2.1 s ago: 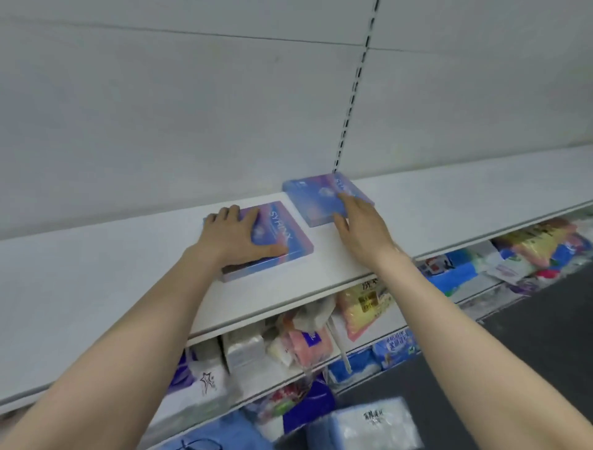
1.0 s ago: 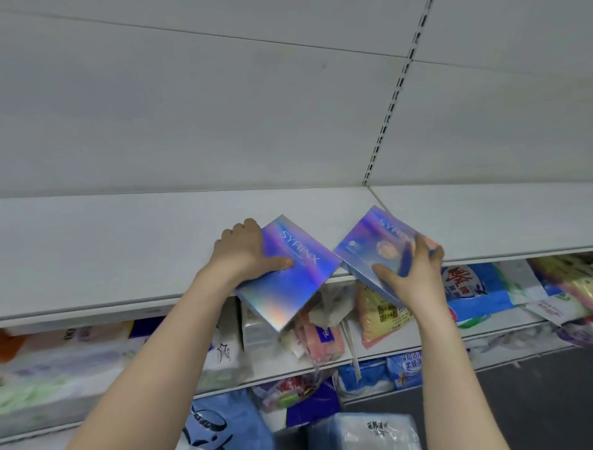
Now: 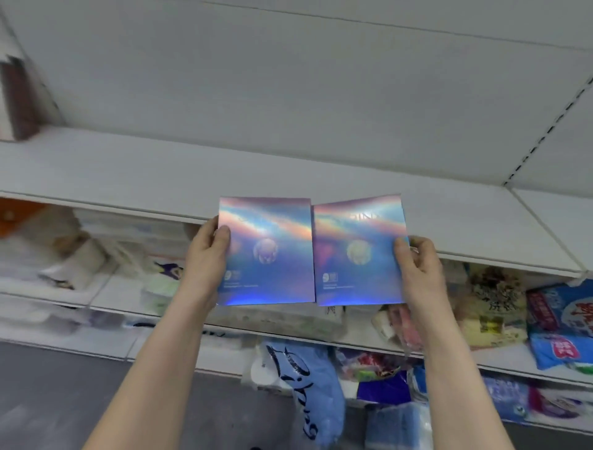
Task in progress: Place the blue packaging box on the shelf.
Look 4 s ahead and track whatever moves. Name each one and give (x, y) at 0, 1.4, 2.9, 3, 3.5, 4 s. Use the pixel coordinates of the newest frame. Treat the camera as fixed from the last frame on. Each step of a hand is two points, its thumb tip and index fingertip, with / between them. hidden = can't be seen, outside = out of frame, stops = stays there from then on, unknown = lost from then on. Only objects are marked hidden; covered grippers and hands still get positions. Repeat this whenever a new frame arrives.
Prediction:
iridescent blue SYRINX box: (266, 251) outside outside outside outside outside
iridescent blue SYRINX box: (359, 251) outside outside outside outside hidden
left hand: (228, 227)/(235, 222) outside outside outside outside outside
right hand: (398, 236)/(395, 241) outside outside outside outside outside

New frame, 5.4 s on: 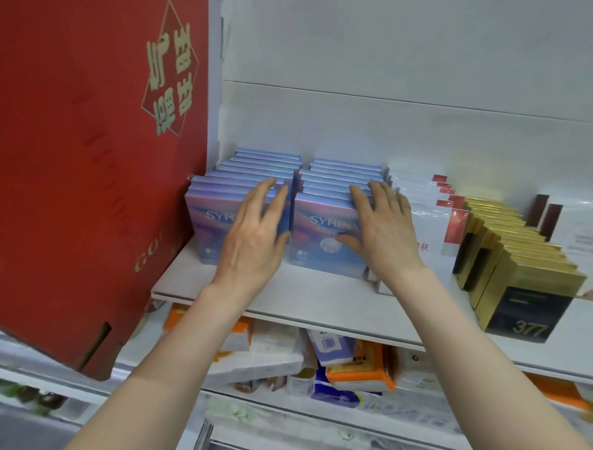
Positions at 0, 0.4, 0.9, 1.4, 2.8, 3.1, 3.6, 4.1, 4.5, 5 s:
iridescent blue SYRINX box: (229, 229) (234, 229) (234, 229) (234, 229) (243, 233) (244, 233) (253, 231) stops
left hand: (282, 232)/(278, 184) (333, 236)/(318, 165) (341, 238)/(337, 170) (341, 230)/(342, 171) (258, 229)/(263, 171) (255, 232)/(260, 170) (257, 230)/(273, 172) (268, 227)/(275, 165) stops
right hand: (342, 238)/(360, 191) (350, 251)/(365, 199) (351, 241)/(363, 186) (356, 234)/(362, 180) (296, 191)/(309, 202) (289, 193)/(300, 207) (317, 239)/(334, 196) (304, 167)/(300, 162) (306, 166)/(298, 166) (309, 194)/(323, 180)

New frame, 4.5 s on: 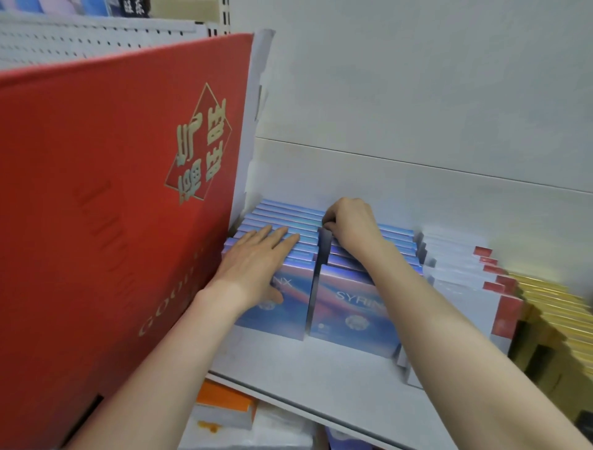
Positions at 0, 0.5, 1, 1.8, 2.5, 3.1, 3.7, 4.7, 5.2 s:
row of white and red boxes: (465, 323) (465, 323) (465, 323) (465, 323) (465, 323) (462, 306) (466, 307) stops
left hand: (284, 291)/(299, 225) (282, 295)/(300, 229) (285, 297)/(303, 229) (274, 301)/(300, 240) (287, 313)/(298, 251) (380, 320)/(392, 264) (458, 315)/(430, 249) (427, 324)/(403, 250) (437, 312)/(438, 255)
right hand: (331, 225)/(324, 224) (332, 268)/(349, 247) (363, 226)/(375, 252) (337, 283)/(369, 257) (353, 313)/(388, 263) (445, 331)/(466, 261) (453, 305)/(487, 257) (452, 307)/(467, 256) (530, 332)/(569, 276)

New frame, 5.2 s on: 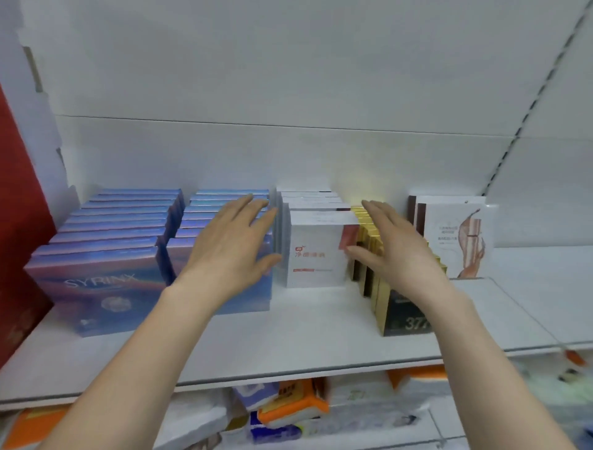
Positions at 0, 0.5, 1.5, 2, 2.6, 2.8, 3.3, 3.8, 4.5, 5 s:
row of gold and black 377 boxes: (398, 278) (390, 272) (391, 266) (394, 266) (390, 266) (389, 266) (389, 266) (394, 268) stops
white boxes with serum bottle picture: (453, 239) (453, 239) (453, 239) (453, 239) (453, 239) (453, 239) (453, 239) (453, 239) (447, 239) (432, 239)
left hand: (280, 253)/(273, 204) (398, 299)/(389, 248) (414, 297)/(381, 250) (413, 300)/(380, 247) (410, 300)/(376, 248) (410, 301)/(377, 251) (404, 302)/(380, 258) (388, 301)/(372, 259) (428, 270)/(430, 231) (443, 248)/(415, 217)
right hand: (347, 247)/(366, 196) (396, 303)/(398, 240) (386, 215)/(371, 199) (388, 209)/(376, 193) (393, 216)/(381, 211) (397, 211)/(394, 201) (407, 222)/(390, 223) (401, 297)/(393, 242) (477, 243)/(483, 198) (470, 244)/(468, 196)

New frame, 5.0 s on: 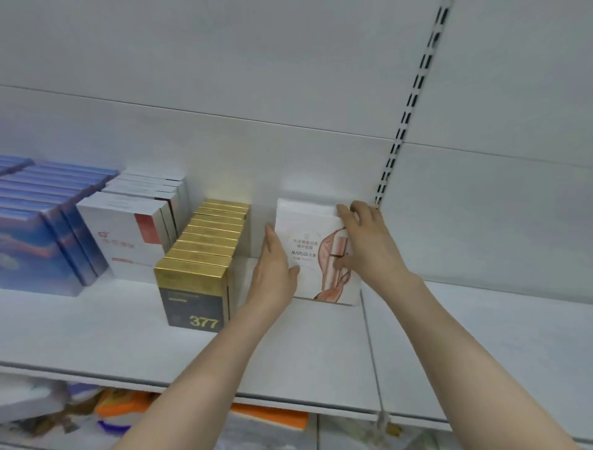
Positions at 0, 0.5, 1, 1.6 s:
white boxes with serum bottle picture: (318, 253) (312, 240) (317, 239) (317, 242)
left hand: (296, 263)/(266, 222) (289, 248)/(270, 222) (289, 246)/(273, 200) (288, 248)/(287, 207)
right hand: (336, 264)/(342, 206) (330, 258)/(334, 209) (333, 256)/(337, 209) (342, 251)/(346, 207)

